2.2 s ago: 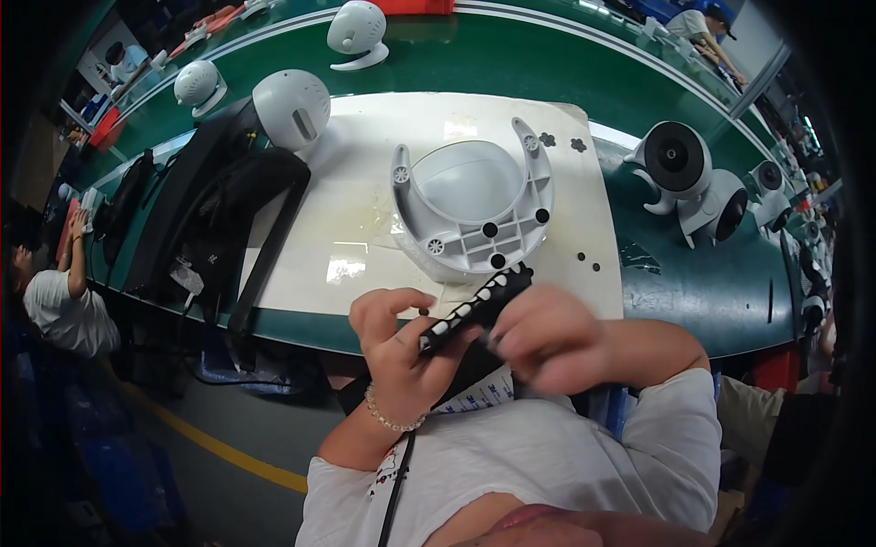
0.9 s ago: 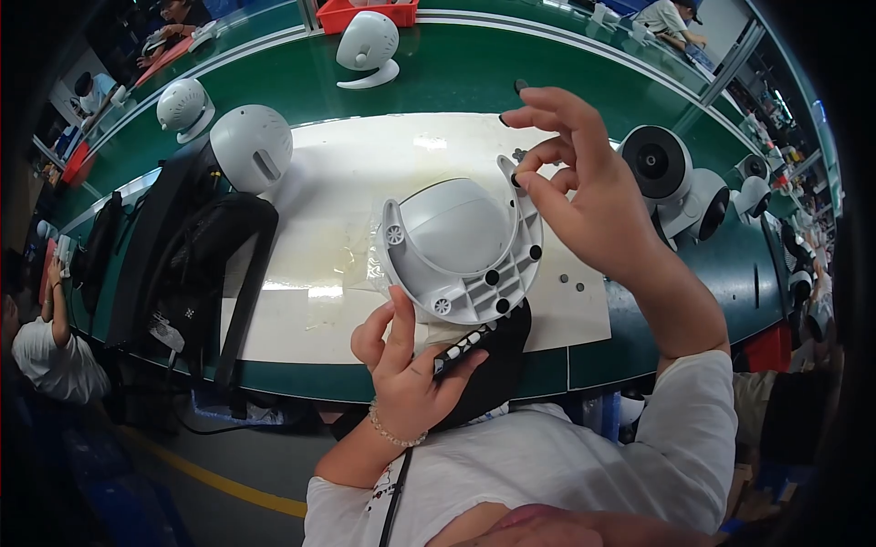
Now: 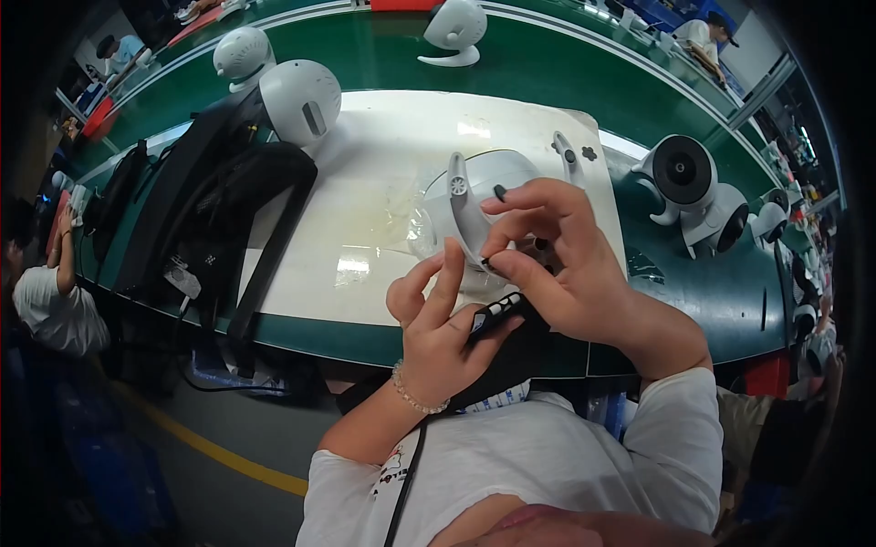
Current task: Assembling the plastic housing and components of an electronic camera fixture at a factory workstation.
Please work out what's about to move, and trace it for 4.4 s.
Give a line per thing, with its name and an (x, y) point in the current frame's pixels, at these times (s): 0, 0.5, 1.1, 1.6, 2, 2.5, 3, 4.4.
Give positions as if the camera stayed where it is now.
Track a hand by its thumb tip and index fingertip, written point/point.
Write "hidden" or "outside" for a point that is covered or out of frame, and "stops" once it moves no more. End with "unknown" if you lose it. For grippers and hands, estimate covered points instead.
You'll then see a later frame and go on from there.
white dome camera with crescent base: (495, 208) (496, 213) (498, 215) (490, 218) (494, 214) (470, 47) (626, 81) (626, 81)
white dome camera with crescent base: (454, 30) (454, 30) (454, 30) (454, 30) (454, 30) (454, 30) (573, 45) (496, 204)
black sheet of adhesive rubber pads: (504, 342) (507, 338) (503, 341) (514, 333) (511, 331) (481, 325) (480, 321) (498, 334)
left hand: (506, 318)/(484, 303) (508, 316)/(482, 301) (506, 312)/(481, 299) (510, 315)/(478, 310) (508, 314)/(479, 307) (471, 314)/(437, 314) (467, 311)/(437, 305) (487, 334)/(467, 323)
right hand: (507, 264)/(502, 202) (513, 267)/(516, 225) (533, 295)/(508, 269) (484, 194)/(483, 184) (542, 195)/(568, 138) (496, 51)/(494, 59) (543, 85)/(546, 79) (540, 319)/(546, 284)

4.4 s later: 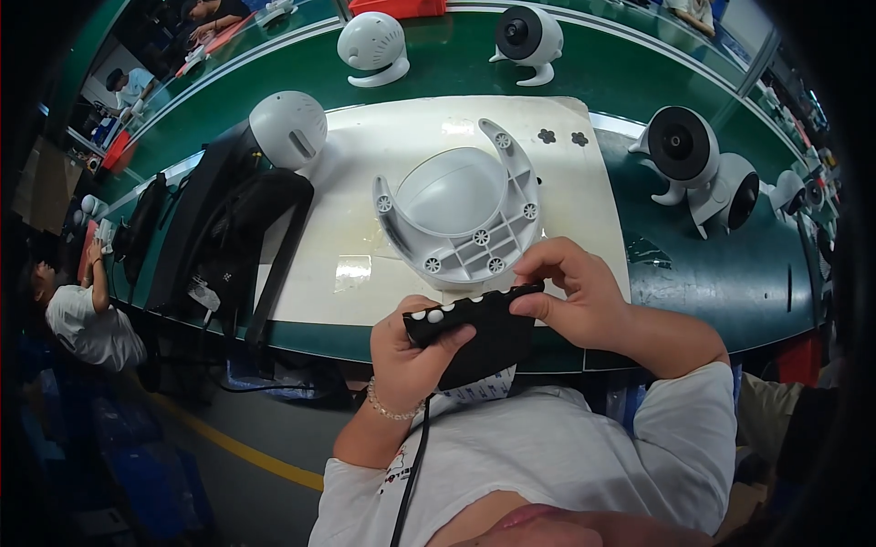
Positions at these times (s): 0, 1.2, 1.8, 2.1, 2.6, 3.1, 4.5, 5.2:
white dome camera with crescent base: (374, 46) (374, 46) (374, 46) (374, 46) (374, 46) (374, 46) (374, 46) (608, 75)
black sheet of adhesive rubber pads: (476, 331) (482, 328) (487, 324) (494, 324) (493, 324) (493, 325) (486, 325) (482, 325)
left hand: (470, 331)/(449, 321) (462, 321)/(445, 307) (483, 305)/(467, 292) (484, 303)/(468, 291) (483, 301)/(467, 292) (482, 301)/(466, 290) (477, 298)/(457, 288) (465, 309)/(439, 293)
right hand: (517, 315)/(519, 279) (530, 266)/(550, 204) (527, 294)/(507, 284) (519, 235)/(521, 154) (518, 231)/(489, 168) (533, 259)/(512, 223) (515, 246)/(500, 198) (578, 117)/(584, 112)

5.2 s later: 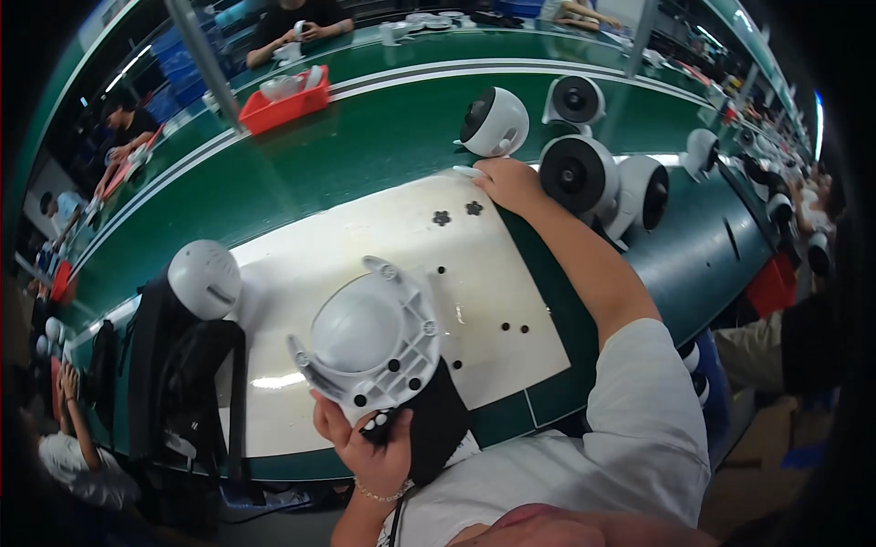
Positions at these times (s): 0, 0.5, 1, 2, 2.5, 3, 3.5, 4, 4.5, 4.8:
white dome camera with crescent base: (367, 335) (372, 340) (372, 340) (372, 340) (372, 340) (372, 339) (366, 344) (354, 362) (342, 375) (347, 365)
white dome camera with crescent base: (494, 127) (570, 178) stops
black sheet of adhesive rubber pads: (428, 421) (430, 431) (433, 446) (433, 451) (435, 422) (439, 413) (443, 414) (441, 419) stops
left hand: (410, 410)/(379, 407) (411, 427)/(385, 429) (430, 441)/(410, 436) (434, 438)/(421, 432) (421, 419)/(397, 410) (424, 409)/(408, 401) (428, 408)/(408, 399) (427, 403)/(409, 395) stops
right hand: (476, 179)/(480, 171) (542, 262)/(543, 240) (467, 420)/(448, 407) (460, 443)/(457, 448) (457, 323)/(460, 235) (461, 323)/(449, 282) (420, 270)/(414, 194) (357, 337)/(345, 331) (345, 364)/(324, 347) (388, 281)/(376, 233)

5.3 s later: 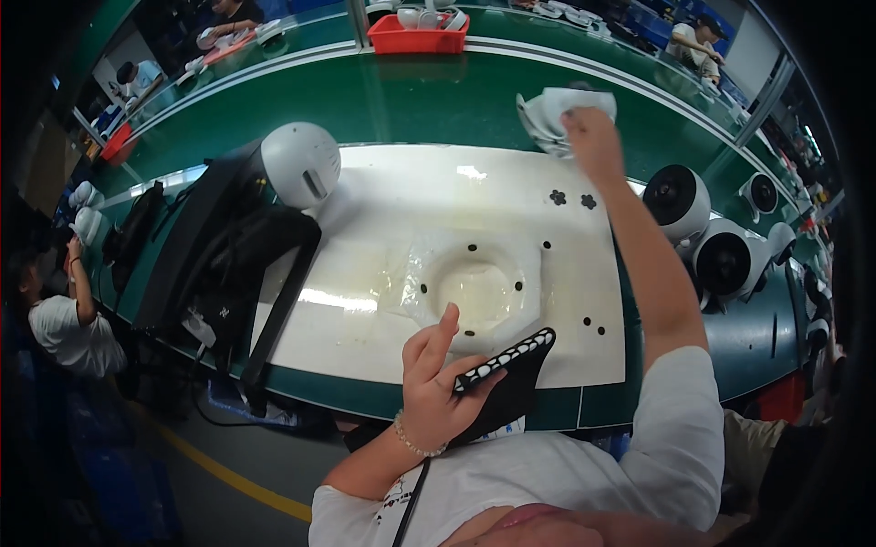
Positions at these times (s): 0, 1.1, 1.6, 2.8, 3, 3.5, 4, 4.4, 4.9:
white dome camera with crescent base: (565, 120) (725, 208) stops
white dome camera with crescent base: (675, 202) (647, 214) (474, 273) (476, 275) (476, 275) (476, 275) (491, 280) stops
right hand: (568, 123)/(571, 123) (676, 203)/(670, 211) (552, 226)/(538, 216) (533, 390)/(538, 395) (524, 400)/(524, 410) (563, 228)/(589, 150) (563, 204)/(573, 119) (552, 241)/(529, 206) (573, 283)/(582, 214)

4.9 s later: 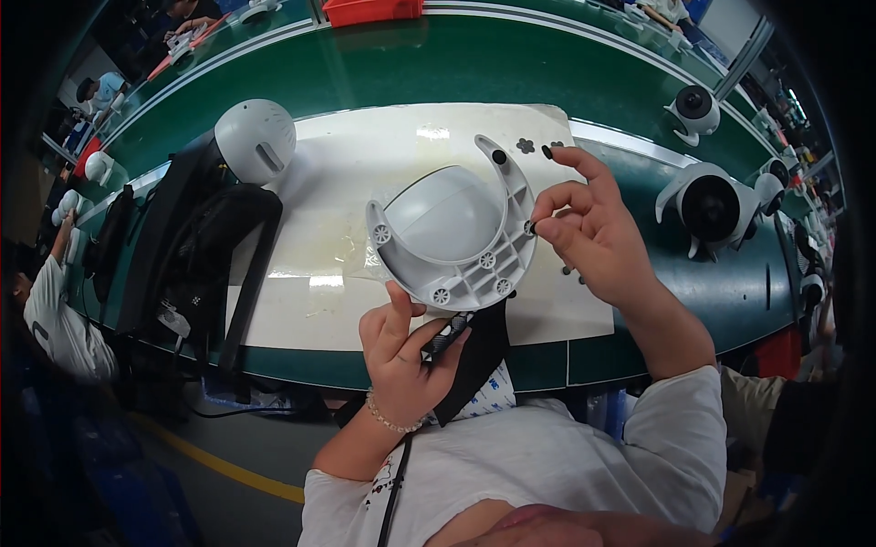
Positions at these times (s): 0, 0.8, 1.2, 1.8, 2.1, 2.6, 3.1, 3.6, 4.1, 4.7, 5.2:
black sheet of adhesive rubber pads: (472, 349) (472, 351) (473, 351) (474, 351) (476, 348) (466, 353) (457, 366) (457, 374) (478, 351) stops
right hand: (545, 228)/(550, 156) (515, 266)/(518, 252) (503, 269)/(506, 258) (509, 306)/(510, 264) (511, 315)/(500, 263) (490, 350)/(486, 343) (482, 366)/(467, 368) (476, 365)/(427, 343) (530, 302)/(542, 231) (523, 294)/(521, 252) (550, 318)/(578, 301)

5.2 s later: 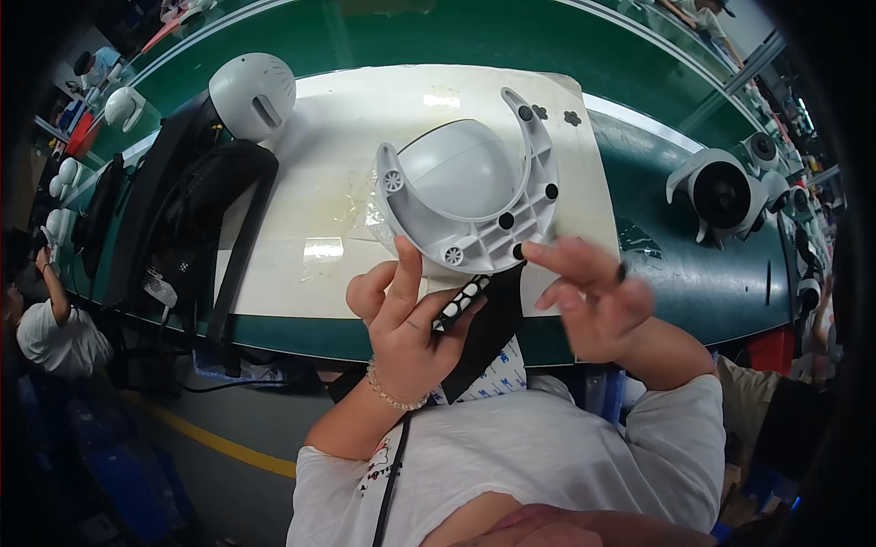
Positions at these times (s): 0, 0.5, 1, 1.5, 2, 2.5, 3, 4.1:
white dome camera with crescent base: (465, 185) (466, 186) (448, 190) (439, 195) (414, 207) (418, 201) (516, 75) (650, 41)
right hand: (569, 289)/(607, 270) (546, 263)/(584, 210) (478, 262)/(462, 223) (487, 240)/(475, 208) (422, 172)/(416, 164) (453, 216)/(430, 163) (569, 33)/(556, 42) (685, 252)/(691, 228)

